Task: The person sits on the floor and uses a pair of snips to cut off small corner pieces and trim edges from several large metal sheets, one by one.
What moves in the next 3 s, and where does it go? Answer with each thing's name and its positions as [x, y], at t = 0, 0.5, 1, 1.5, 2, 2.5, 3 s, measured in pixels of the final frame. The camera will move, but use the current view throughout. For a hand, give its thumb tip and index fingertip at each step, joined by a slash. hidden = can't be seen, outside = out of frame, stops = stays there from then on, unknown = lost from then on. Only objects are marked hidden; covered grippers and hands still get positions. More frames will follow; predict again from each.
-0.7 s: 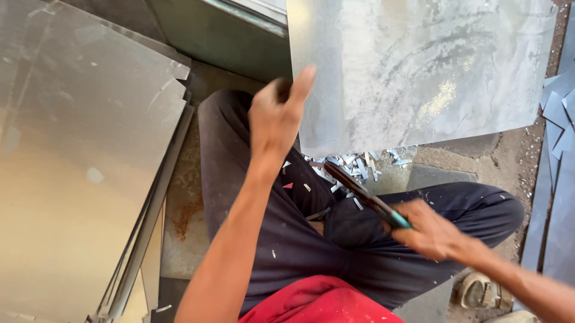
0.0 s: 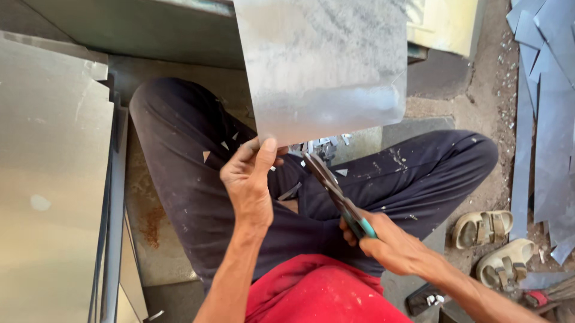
large galvanized metal sheet: [323, 58] [321, 56] [260, 22] [316, 40] [266, 48] [274, 58] [274, 57]
tin snips with teal handles: [341, 199] [330, 182] [378, 199] [369, 195] [369, 216] [343, 196] [327, 182]
left hand: [271, 143]/[274, 137] [266, 135]/[268, 136] [323, 109]/[323, 145] [378, 127]/[376, 126] [290, 138]/[281, 126] [286, 160]/[262, 120] [284, 162]/[266, 124]
right hand: [368, 246]/[344, 228] [351, 216]/[347, 210] [382, 254]/[359, 232] [365, 242]/[355, 237] [387, 263]/[362, 237] [373, 240]/[339, 211] [350, 214]/[345, 210]

